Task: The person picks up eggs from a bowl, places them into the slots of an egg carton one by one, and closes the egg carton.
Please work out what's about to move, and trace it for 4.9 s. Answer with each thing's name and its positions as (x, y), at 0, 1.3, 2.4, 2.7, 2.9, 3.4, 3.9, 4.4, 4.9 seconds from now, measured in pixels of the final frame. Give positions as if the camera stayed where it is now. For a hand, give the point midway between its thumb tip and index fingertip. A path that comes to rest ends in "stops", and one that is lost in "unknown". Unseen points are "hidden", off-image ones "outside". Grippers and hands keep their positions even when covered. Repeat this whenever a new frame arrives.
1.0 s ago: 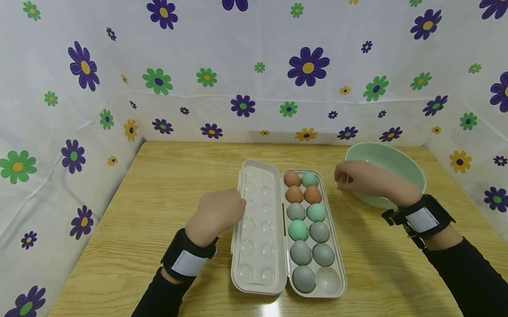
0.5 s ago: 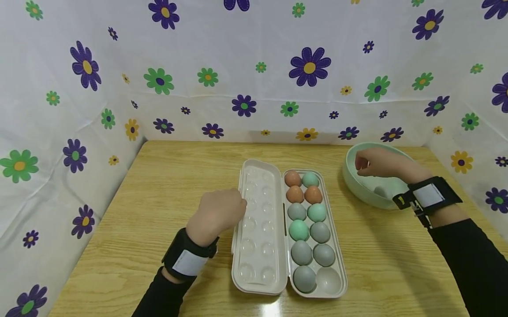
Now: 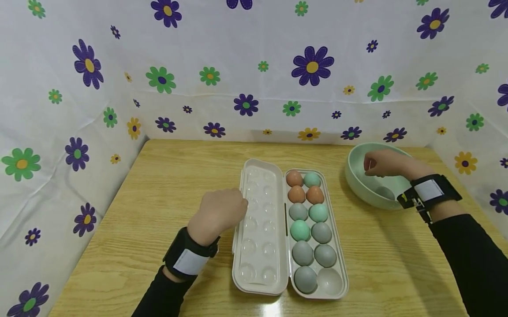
gray egg: (385, 193) (384, 189) (374, 174) (374, 172) (375, 172) (377, 173) (378, 175) stops
right hand: (350, 172) (363, 189) (356, 176) (355, 175) (354, 174) (356, 175) stops

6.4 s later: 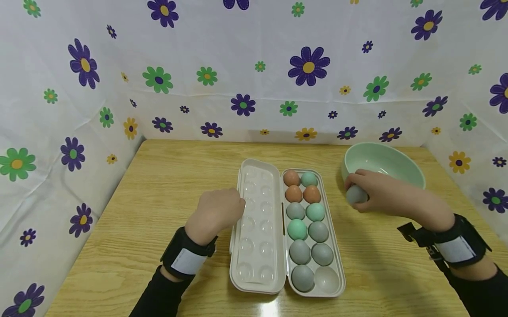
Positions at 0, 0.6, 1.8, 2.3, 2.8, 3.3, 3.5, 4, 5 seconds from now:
gray egg: (356, 195) (347, 210) (326, 254) (328, 277) (328, 281) (327, 281) (327, 281) (327, 280) (331, 281)
left hand: (230, 205) (231, 206) (231, 204) (232, 203) (232, 203) (232, 203) (232, 203) (233, 188) (246, 174)
right hand: (334, 196) (325, 212) (313, 252) (312, 273) (311, 280) (313, 278) (311, 277) (310, 277) (319, 228)

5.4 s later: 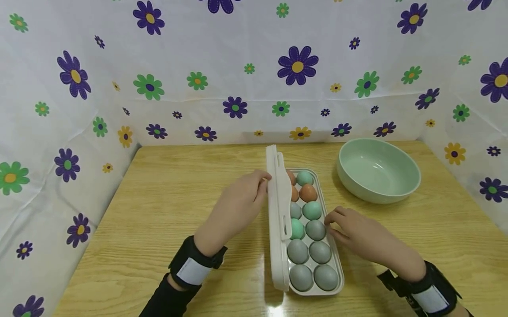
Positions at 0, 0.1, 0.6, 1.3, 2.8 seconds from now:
white plastic egg carton with hinged lid: (299, 225) (302, 225) (307, 223) (311, 226) hidden
left hand: (260, 180) (266, 182) (291, 198) (309, 217) unknown
right hand: (314, 223) (315, 219) (322, 200) (320, 190) unknown

